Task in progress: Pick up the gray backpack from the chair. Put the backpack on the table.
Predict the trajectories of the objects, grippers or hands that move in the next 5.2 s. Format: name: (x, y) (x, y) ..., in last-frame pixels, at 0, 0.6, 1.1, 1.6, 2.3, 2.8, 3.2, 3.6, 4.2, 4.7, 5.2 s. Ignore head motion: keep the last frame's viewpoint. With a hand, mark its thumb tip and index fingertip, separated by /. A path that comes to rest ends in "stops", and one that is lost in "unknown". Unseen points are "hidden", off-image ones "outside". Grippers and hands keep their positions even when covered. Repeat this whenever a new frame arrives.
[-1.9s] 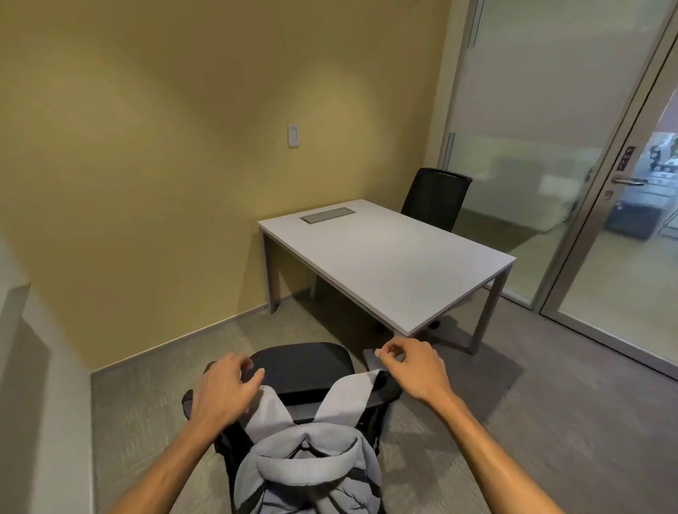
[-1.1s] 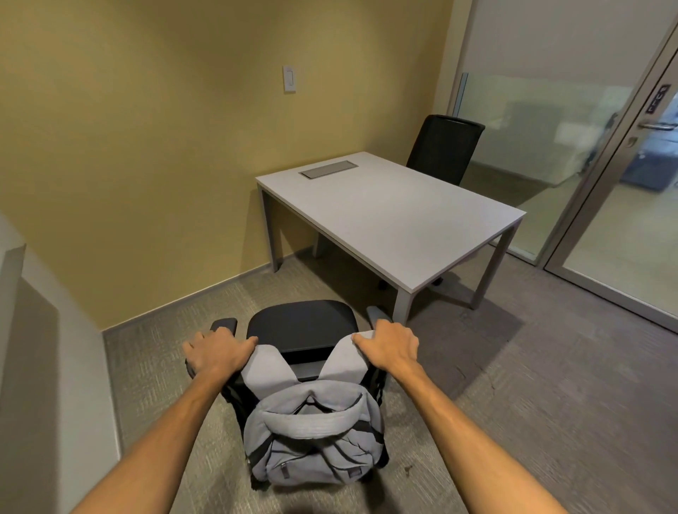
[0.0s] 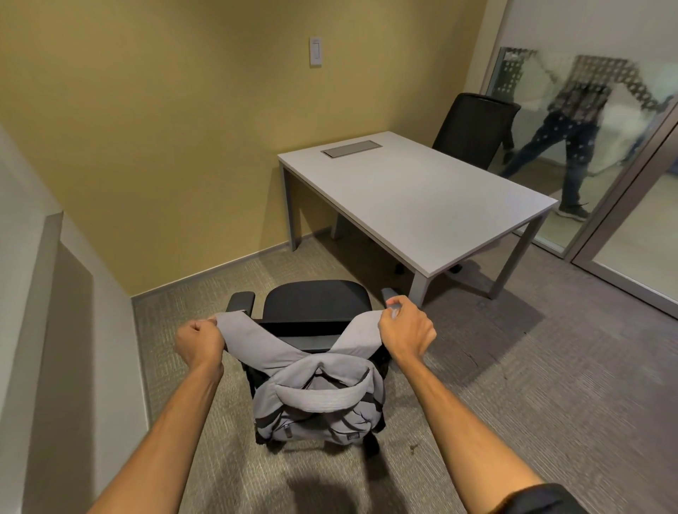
gray backpack: (320, 394) (321, 403) (341, 422) (381, 420) (486, 386) (558, 321) (555, 302) (538, 258) (452, 178) (314, 153) (280, 119)
left hand: (209, 326)/(214, 332) (199, 345)/(203, 351) (219, 381)/(219, 379) (265, 373)/(259, 382) (457, 437)/(373, 327) (450, 285)/(457, 272) (453, 216)/(463, 223) (442, 134)/(442, 131) (358, 40)/(355, 51) (278, 146)/(275, 152) (247, 99)/(248, 104)
right hand: (392, 313)/(391, 303) (396, 314)/(394, 300) (395, 312)/(397, 297) (423, 308)/(427, 292) (508, 167)/(520, 153) (635, 41)/(649, 9) (627, 58)/(596, 98) (599, 193)/(578, 147) (494, 131)/(489, 119) (364, 119)/(370, 123) (316, 144)/(334, 137)

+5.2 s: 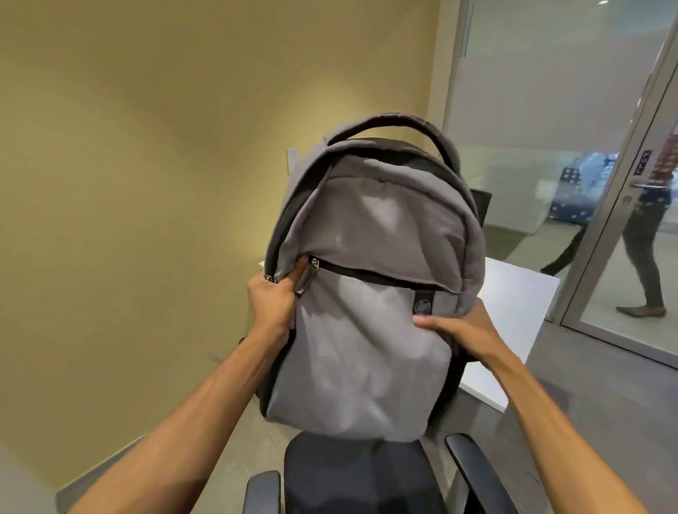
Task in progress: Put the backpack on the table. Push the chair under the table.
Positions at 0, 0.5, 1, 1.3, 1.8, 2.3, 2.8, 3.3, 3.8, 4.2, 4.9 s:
gray backpack: (371, 291) (307, 267) (263, 230) (257, 228) (273, 217) (288, 218) stops
left hand: (302, 260)/(300, 264) (259, 252)/(256, 266) (224, 223)/(228, 222) (222, 222)/(226, 221) (247, 211)/(251, 216) (268, 216)/(270, 223) (278, 223)/(274, 229) (276, 223)/(271, 228) (262, 224)/(260, 223) (269, 230)/(270, 233) (318, 301)/(314, 308)
right hand: (415, 313)/(422, 292) (341, 269)/(360, 270) (288, 230)/(309, 231) (281, 219)/(300, 223) (288, 203)/(303, 209) (302, 207)/(313, 212) (304, 211)/(313, 211) (305, 212)/(317, 210) (298, 206)/(302, 207) (306, 226)/(312, 227) (367, 321)/(380, 329)

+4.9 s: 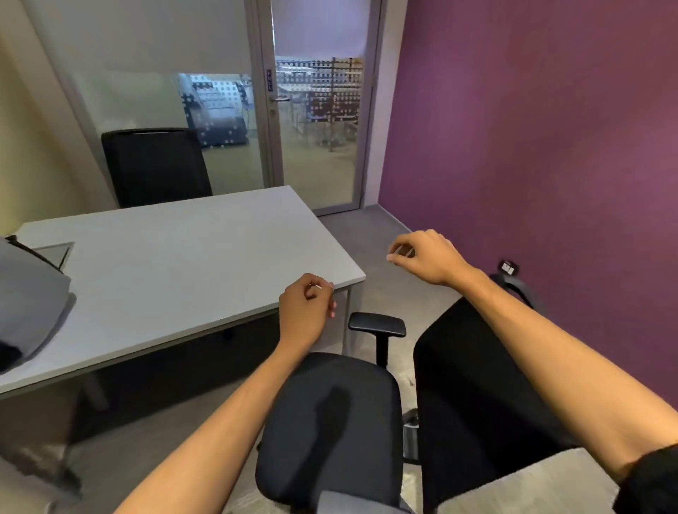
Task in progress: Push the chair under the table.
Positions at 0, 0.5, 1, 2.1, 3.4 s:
black office chair with armrests: (397, 424) (456, 414) (445, 405) (304, 381) (212, 360)
left hand: (326, 284)/(332, 293) (497, 326)/(500, 330) (575, 373)/(545, 364) (350, 363)/(334, 360) (174, 354)/(171, 348)
right hand: (389, 258)/(392, 257) (540, 306)/(544, 310) (544, 327)/(542, 339) (388, 335)/(375, 312) (243, 332)/(243, 328)

